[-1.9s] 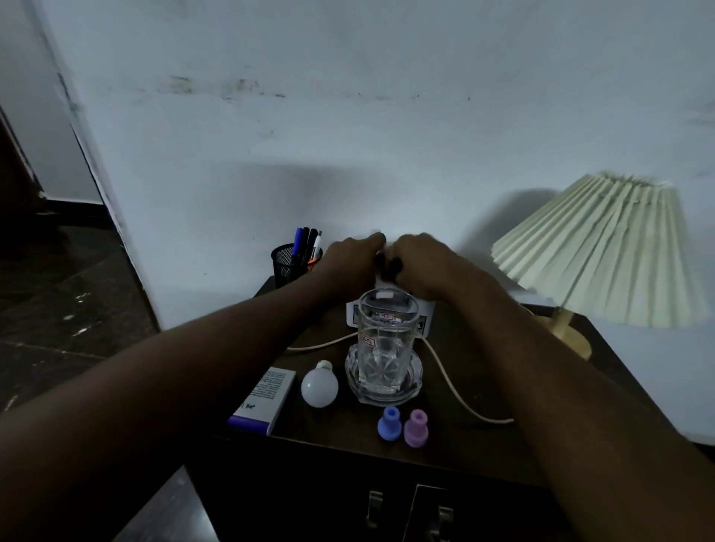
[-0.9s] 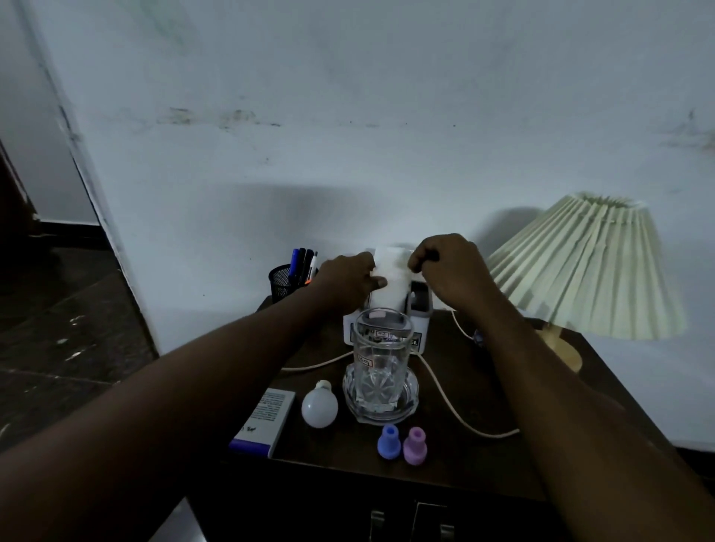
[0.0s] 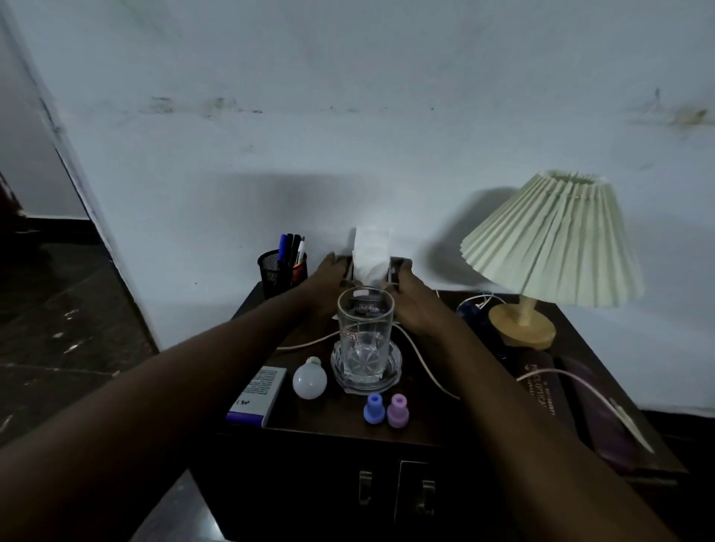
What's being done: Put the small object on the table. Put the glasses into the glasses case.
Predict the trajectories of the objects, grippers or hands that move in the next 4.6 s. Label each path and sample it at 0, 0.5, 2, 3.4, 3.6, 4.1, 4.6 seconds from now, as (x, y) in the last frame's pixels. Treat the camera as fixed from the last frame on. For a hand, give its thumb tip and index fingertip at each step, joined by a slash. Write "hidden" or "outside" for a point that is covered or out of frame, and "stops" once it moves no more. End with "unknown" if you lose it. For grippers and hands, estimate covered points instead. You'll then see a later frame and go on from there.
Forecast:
blue sunglasses: (474, 316) (474, 316) (587, 370) (471, 388) (489, 366) (463, 352) (489, 509)
purple glasses case: (575, 405) (575, 405) (573, 420) (464, 377) (461, 394) (448, 406) (445, 487)
left hand: (361, 291)/(350, 254) (344, 270)/(337, 262) (573, 466)/(577, 431) (405, 376)/(419, 378) (392, 374)/(402, 374) (408, 332)/(432, 341) (460, 378)/(465, 417)
right hand: (380, 287)/(396, 267) (415, 276)/(426, 274) (618, 392)/(609, 373) (513, 372)/(507, 359) (529, 355)/(523, 344) (510, 358)/(510, 353) (512, 444)/(491, 439)

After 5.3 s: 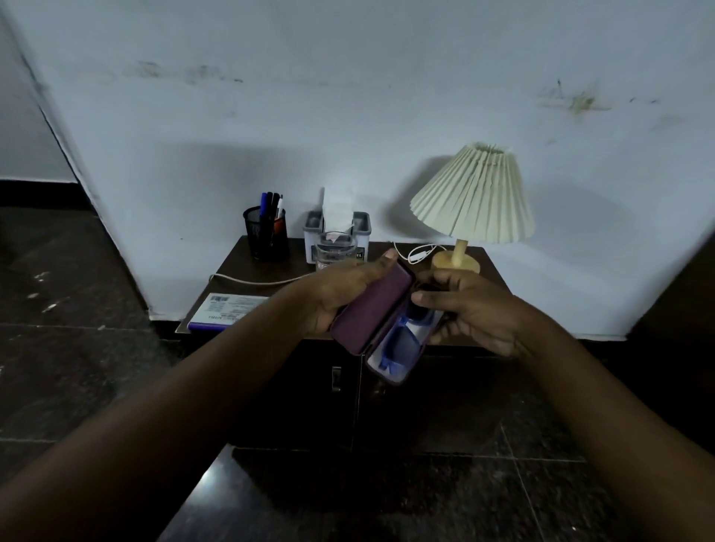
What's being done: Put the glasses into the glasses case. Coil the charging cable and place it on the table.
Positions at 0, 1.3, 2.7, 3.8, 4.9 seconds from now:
purple glasses case: (388, 323) (421, 264) (426, 318) stops
white charging cable: (274, 282) (274, 282) (274, 282) (337, 184) (325, 104)
left hand: (397, 251)/(400, 287) (378, 245)/(377, 253) (375, 280)/(382, 292) (239, 189)/(233, 197) (392, 192)/(392, 234)
right hand: (412, 299)/(404, 287) (471, 257)/(442, 249) (442, 329)/(435, 304) (441, 200)/(438, 217) (402, 148)/(414, 157)

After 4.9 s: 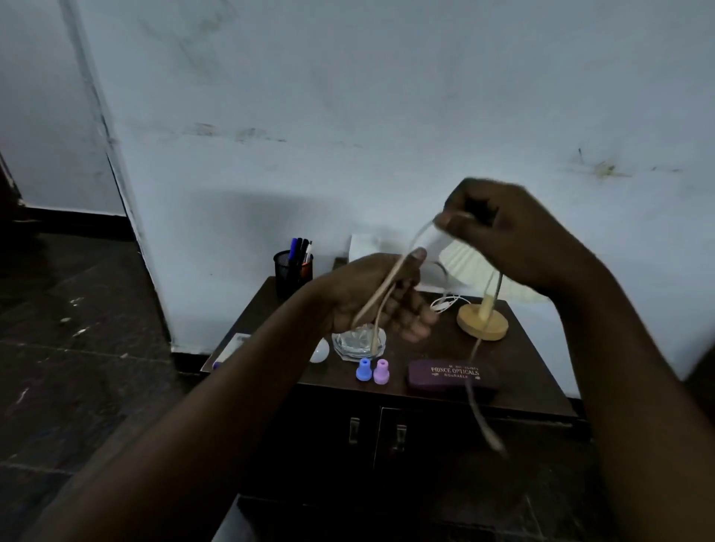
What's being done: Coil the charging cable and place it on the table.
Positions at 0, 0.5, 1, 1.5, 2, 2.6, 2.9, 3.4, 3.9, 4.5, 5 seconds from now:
white charging cable: (411, 246) (449, 235) (366, 220) (370, 284) (386, 277) (373, 298) (378, 295) (358, 258) (363, 259) (357, 251) (371, 261)
left hand: (423, 254)/(421, 293) (388, 270)/(363, 298) (349, 208)/(358, 221) (393, 249)/(400, 273) (392, 255)/(386, 274) (386, 247)/(394, 261) (395, 249)/(400, 289) (349, 222)/(344, 240) (345, 231)/(342, 241) (351, 223)/(329, 242) (369, 226)/(347, 251)
right hand: (435, 218)/(446, 226) (559, 171)/(563, 181) (460, 306)/(465, 304) (400, 252)/(401, 257) (463, 221)/(463, 225) (381, 284)/(390, 290) (404, 257)/(407, 257) (401, 305)/(391, 317) (416, 335)/(417, 341) (434, 265)/(425, 269) (404, 252)/(397, 249)

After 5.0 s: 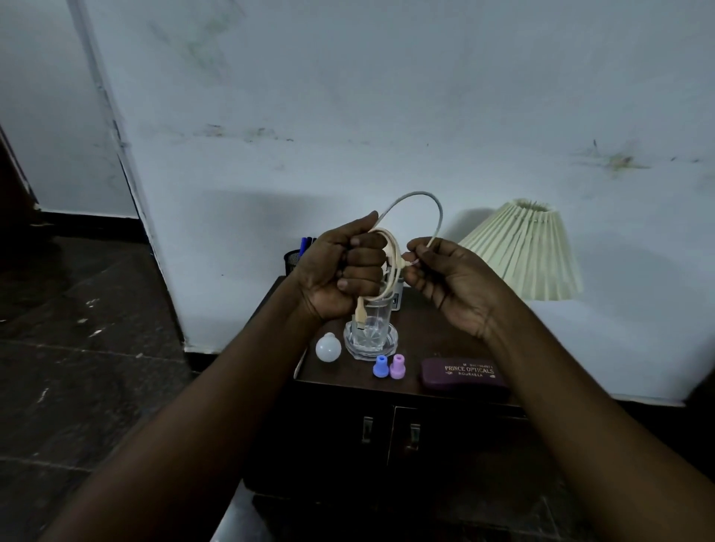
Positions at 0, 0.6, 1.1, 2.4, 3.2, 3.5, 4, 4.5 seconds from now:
white charging cable: (387, 259) (386, 263) (377, 241) (366, 268) (387, 257) (392, 263) (382, 254) (372, 254)
left hand: (380, 224)/(359, 249) (379, 226)/(366, 253) (369, 223)/(352, 248) (355, 233)/(369, 252) (369, 222)/(380, 243) (373, 225)/(391, 243) (372, 227)/(384, 241) (350, 221)/(363, 245)
right hand: (416, 250)/(409, 247) (400, 252)/(388, 243) (380, 245)/(390, 211) (494, 164)/(496, 176) (411, 274)/(417, 266) (398, 277)/(392, 267) (368, 287)/(360, 264) (349, 309)/(335, 305)

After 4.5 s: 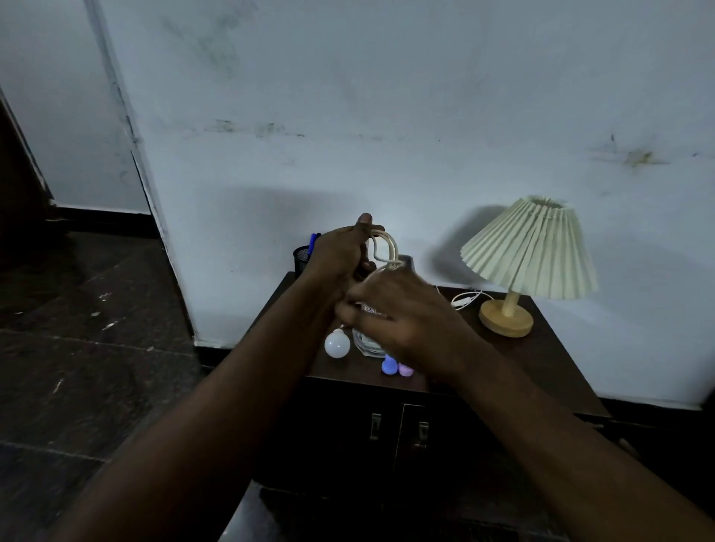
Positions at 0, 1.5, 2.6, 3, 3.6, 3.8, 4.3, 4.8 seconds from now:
white charging cable: (383, 249) (381, 259) (414, 254) (389, 248) (414, 248) (409, 256) (386, 244) (407, 254)
left hand: (362, 215)/(374, 240) (371, 227)/(364, 251) (400, 241)/(406, 258) (381, 241)/(386, 248) (398, 244)/(409, 257) (399, 252)/(407, 264) (375, 244)/(383, 250) (394, 245)/(404, 258)
right hand: (361, 304)/(347, 299) (452, 274)/(447, 264) (441, 257)/(414, 262) (429, 287)/(425, 277) (407, 277)/(407, 252) (409, 270)/(406, 264) (421, 275)/(410, 277) (433, 261)/(425, 259)

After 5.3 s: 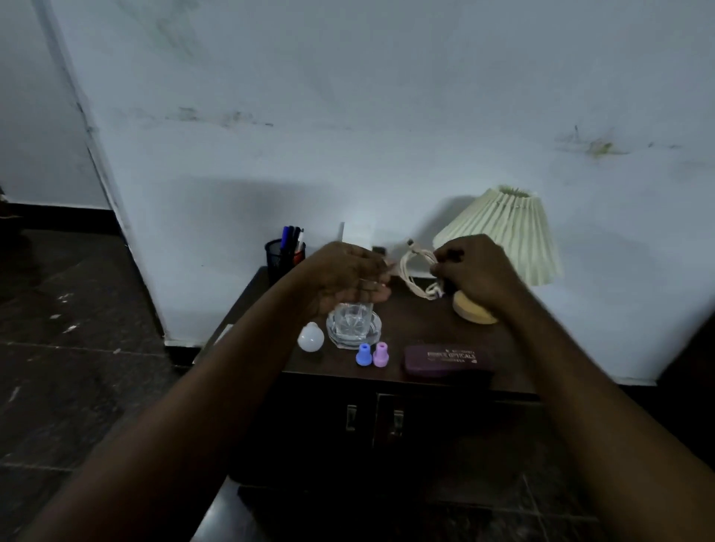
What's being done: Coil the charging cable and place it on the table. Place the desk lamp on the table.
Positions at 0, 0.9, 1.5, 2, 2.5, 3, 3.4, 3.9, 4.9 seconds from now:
purple glasses case: (448, 361) (477, 365) (460, 344) stops
white charging cable: (421, 272) (507, 356) stops
left hand: (386, 267)/(390, 269) (452, 385)/(472, 347) (447, 325)/(441, 330) (430, 294)/(419, 279) (423, 294)/(416, 274) (411, 277)/(409, 274) (421, 288)/(413, 275) (458, 306)/(454, 290) (469, 314)/(455, 288)
right hand: (434, 273)/(433, 267) (526, 353)/(538, 355) (459, 327)/(477, 313) (455, 311)/(462, 284) (456, 321)/(463, 292) (454, 314)/(462, 286) (453, 308)/(465, 289) (454, 308)/(466, 292) (480, 316)/(476, 287)

